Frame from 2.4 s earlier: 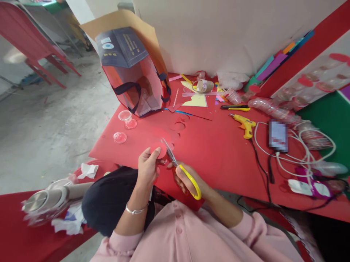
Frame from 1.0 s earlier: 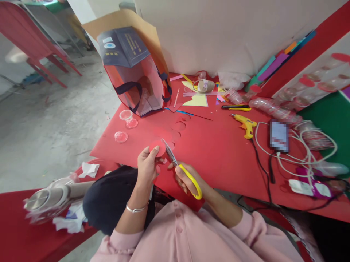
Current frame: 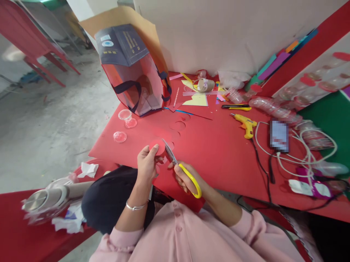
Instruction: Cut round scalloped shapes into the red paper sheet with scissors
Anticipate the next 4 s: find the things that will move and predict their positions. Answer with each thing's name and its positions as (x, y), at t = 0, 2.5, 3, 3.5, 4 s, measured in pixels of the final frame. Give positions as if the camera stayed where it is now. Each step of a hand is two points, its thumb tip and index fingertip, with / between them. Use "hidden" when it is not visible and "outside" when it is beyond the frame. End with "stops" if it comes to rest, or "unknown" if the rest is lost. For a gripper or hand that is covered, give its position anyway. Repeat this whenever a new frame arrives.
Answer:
yellow-handled scissors: (179, 167) hidden hidden (286, 191) (239, 208)
large red paper sheet: (189, 155) (202, 163) stops
red paper circle: (157, 147) (220, 182) (234, 197) (247, 184) (222, 200)
left hand: (160, 144)/(157, 149) (212, 182)/(208, 180) (249, 195)/(233, 181) (238, 199)/(225, 189) (227, 199)/(213, 196)

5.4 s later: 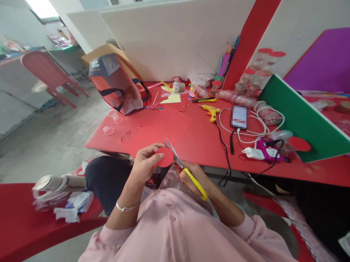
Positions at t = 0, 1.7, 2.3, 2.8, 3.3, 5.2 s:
yellow-handled scissors: (184, 170) (186, 164) (190, 147) (190, 146) (187, 148) (185, 156)
red paper circle: (165, 157) (166, 153) (170, 155) (170, 155) (168, 151) (141, 117)
left hand: (166, 154)/(160, 155) (167, 152)/(162, 154) (176, 158)/(170, 143) (175, 157)/(170, 145) (168, 149)/(161, 152) unknown
right hand: (180, 173)/(176, 176) (175, 166)/(172, 161) (173, 152)/(178, 141) (173, 151)/(178, 141) (173, 152)/(176, 144) (171, 156)/(176, 154)

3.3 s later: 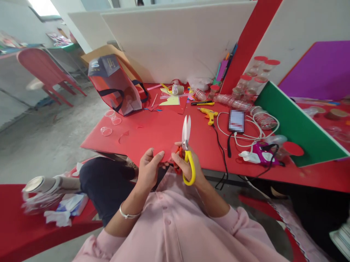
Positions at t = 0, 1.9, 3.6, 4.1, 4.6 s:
yellow-handled scissors: (186, 151) (184, 158) (200, 156) (210, 146) (214, 161)
large red paper sheet: (156, 135) (156, 135) (160, 147) (163, 153) (135, 104)
red paper circle: (167, 153) (140, 118) hidden hidden hidden
right hand: (172, 154)/(175, 146) (170, 158)/(174, 156) (183, 155)/(192, 148) (190, 155)/(195, 144) (204, 163)/(199, 153)

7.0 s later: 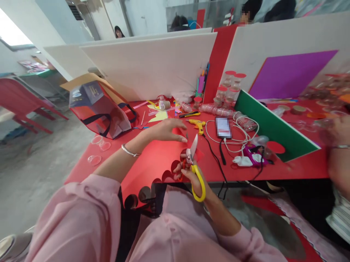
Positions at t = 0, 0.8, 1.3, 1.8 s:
yellow-handled scissors: (193, 167) (189, 174) (181, 174) hidden
large red paper sheet: (156, 162) (151, 187) (142, 186) (138, 183)
left hand: (185, 141)/(185, 134) (168, 142)/(156, 147) (151, 149)/(136, 153) (147, 143)/(138, 147)
right hand: (180, 168)/(181, 157) (174, 174)/(173, 175) (167, 181)/(163, 173) unknown

